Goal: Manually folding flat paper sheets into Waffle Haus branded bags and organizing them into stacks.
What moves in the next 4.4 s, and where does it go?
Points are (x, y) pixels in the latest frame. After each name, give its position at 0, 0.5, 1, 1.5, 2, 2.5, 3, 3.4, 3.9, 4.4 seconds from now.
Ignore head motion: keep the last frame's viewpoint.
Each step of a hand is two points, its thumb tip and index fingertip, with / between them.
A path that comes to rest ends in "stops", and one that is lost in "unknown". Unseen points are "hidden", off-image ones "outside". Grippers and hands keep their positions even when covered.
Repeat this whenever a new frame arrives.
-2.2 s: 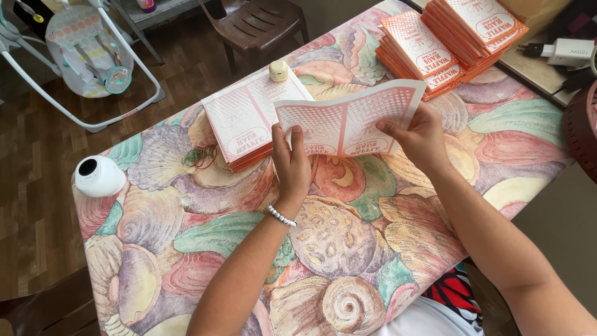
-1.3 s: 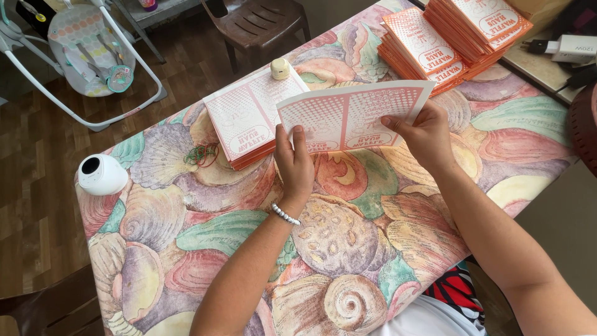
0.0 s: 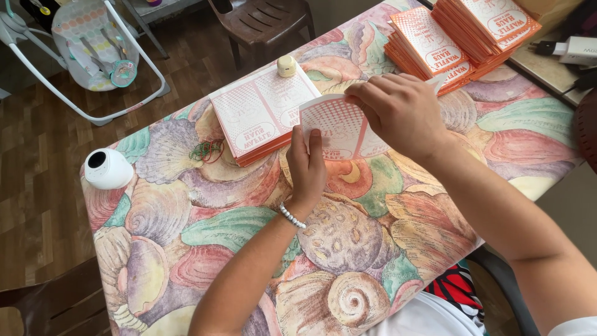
white and orange Waffle Haus paper bag sheet: (364, 123) (367, 209) (362, 215) stops
left hand: (314, 132)/(320, 134) (317, 212)/(319, 207) (301, 186)/(305, 183) (296, 188)/(299, 186) (296, 187)/(297, 188) (301, 189)/(305, 192) (300, 191)/(297, 197) (294, 193)/(291, 200) (313, 207)/(313, 189) (321, 206)/(319, 183)
right hand: (347, 97)/(348, 94) (339, 163)/(334, 160) (330, 177)/(325, 176) (327, 176)/(321, 169) (335, 175)/(337, 173) (336, 183)/(341, 183) (337, 189)/(330, 185) (341, 187)/(323, 186) (345, 182)/(346, 181) (354, 179)/(351, 182)

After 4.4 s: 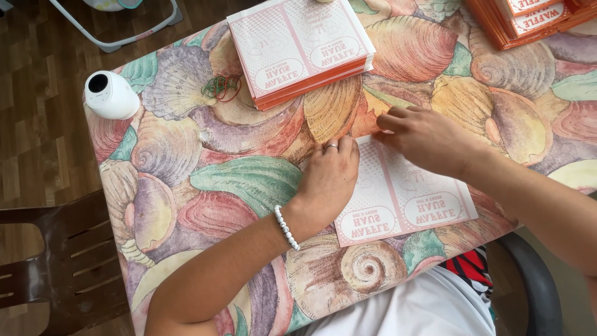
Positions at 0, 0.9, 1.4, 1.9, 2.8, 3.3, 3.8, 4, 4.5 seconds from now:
white and orange Waffle Haus paper bag sheet: (392, 184) (392, 184) (393, 183) (391, 185) (392, 183) (393, 183) (391, 184) (389, 184) (434, 114)
left hand: (347, 166)/(349, 140) (353, 159)/(376, 132) (374, 153)/(398, 124) (373, 150)/(391, 129) (332, 164)/(345, 148) (327, 168)/(335, 151) (396, 165)/(383, 128) (401, 163)/(391, 140) (393, 123)/(375, 103)
right hand: (390, 139)/(385, 143) (435, 134)/(414, 130) (434, 130)/(406, 125) (436, 140)/(423, 129) (428, 138)/(425, 137) (433, 141)/(430, 138) (439, 132)/(436, 133) (444, 120)/(439, 107) (493, 130)/(488, 88)

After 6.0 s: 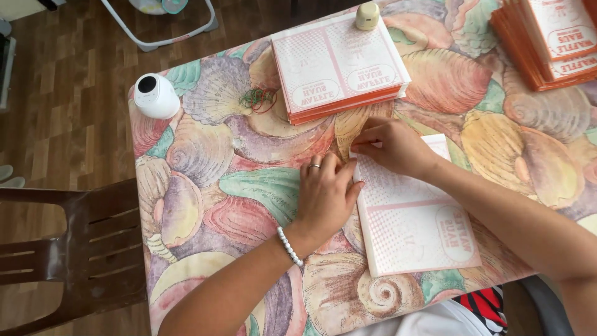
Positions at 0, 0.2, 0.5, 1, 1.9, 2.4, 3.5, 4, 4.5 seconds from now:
left hand: (361, 185)/(355, 164) (363, 186)/(352, 160) (364, 186)/(352, 159) (365, 184)/(350, 157) (365, 184)/(351, 153) (365, 183)/(350, 157) (363, 185)/(371, 153) (364, 185)/(372, 153) (369, 177)/(387, 151)
right hand: (355, 148)/(351, 144) (356, 148)/(353, 145) (355, 148)/(353, 145) (355, 150)/(355, 147) (369, 158)/(371, 160) (375, 160)/(377, 163) (402, 159)/(401, 161) (408, 157)/(400, 159) (440, 159)/(425, 153)

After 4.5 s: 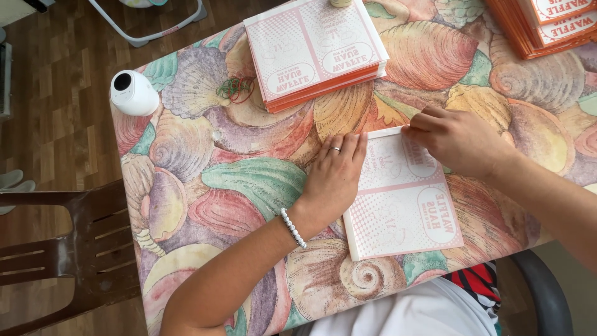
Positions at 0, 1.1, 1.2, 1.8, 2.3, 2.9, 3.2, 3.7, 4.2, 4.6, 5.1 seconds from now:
white and orange Waffle Haus paper bag sheet: (396, 189) (396, 187) (396, 187) (395, 189) (394, 191) (392, 161) (420, 107) (417, 108) (405, 124) (367, 138) (400, 126)
left hand: (348, 161)/(364, 133) (362, 151)/(379, 129) (363, 149)/(379, 130) (362, 154)/(381, 131) (381, 156)/(377, 121) (377, 128)/(353, 115) (355, 112)/(354, 95) (355, 120)/(358, 108) (340, 98)/(339, 108) (352, 104)/(352, 99) (362, 122)/(356, 101)
right hand: (420, 138)/(406, 132) (426, 137)/(397, 130) (427, 136)/(396, 129) (436, 135)/(418, 132) (437, 96)/(423, 100) (408, 147)/(401, 130) (439, 101)/(441, 82) (446, 110)/(445, 84) (450, 101)/(441, 97) (413, 158)/(408, 58) (397, 120)/(406, 102)

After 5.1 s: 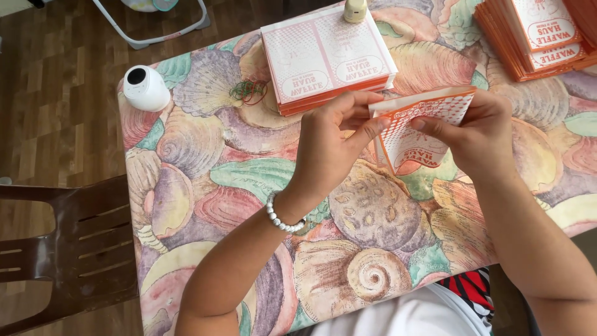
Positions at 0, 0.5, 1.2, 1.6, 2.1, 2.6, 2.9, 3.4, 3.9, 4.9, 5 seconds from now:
white and orange Waffle Haus paper bag sheet: (420, 129) (419, 138) (411, 137) (408, 136) (383, 149) (392, 152) (392, 141) (399, 138) (415, 172) (418, 152) (416, 153)
left hand: (388, 121)/(383, 102) (387, 118)/(380, 99) (381, 115)/(384, 106) (374, 112)/(378, 105) (374, 110)/(381, 111) (369, 111)/(372, 110) (362, 108)/(361, 106) (372, 110)/(373, 109) (375, 127)/(376, 129) (374, 163)/(386, 149) (375, 168)/(385, 147)
right hand: (414, 125)/(422, 109) (421, 134)/(425, 92) (411, 133)/(427, 124) (410, 137)/(435, 88) (403, 171)/(403, 156) (432, 148)/(438, 128) (443, 119)/(449, 104) (448, 123)/(458, 112) (429, 110)/(433, 109) (397, 185)/(396, 182) (396, 186)/(393, 181)

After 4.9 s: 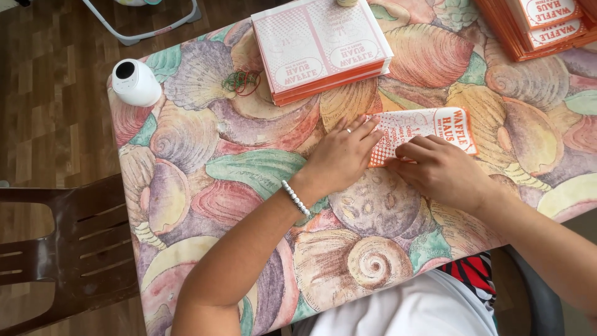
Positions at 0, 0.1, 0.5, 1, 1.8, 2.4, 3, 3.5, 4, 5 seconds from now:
white and orange Waffle Haus paper bag sheet: (415, 136) (413, 137) (414, 138) (414, 138) (412, 137) (413, 137) (409, 136) (409, 136) (415, 137) outside
left hand: (371, 149)/(383, 135) (372, 155)/(382, 133) (370, 158)/(381, 132) (371, 162)/(379, 124) (371, 163)/(381, 123) (367, 166)/(379, 124) (378, 170)/(394, 132) (373, 164)/(385, 129) (371, 161)/(385, 128) (379, 134)/(371, 80)
right hand: (395, 171)/(394, 168) (394, 171)/(391, 167) (396, 167)/(392, 165) (433, 175)/(422, 162) (454, 172)/(445, 159) (393, 125)/(391, 121) (431, 174)/(417, 161) (425, 145)/(409, 132) (418, 112)/(415, 109) outside

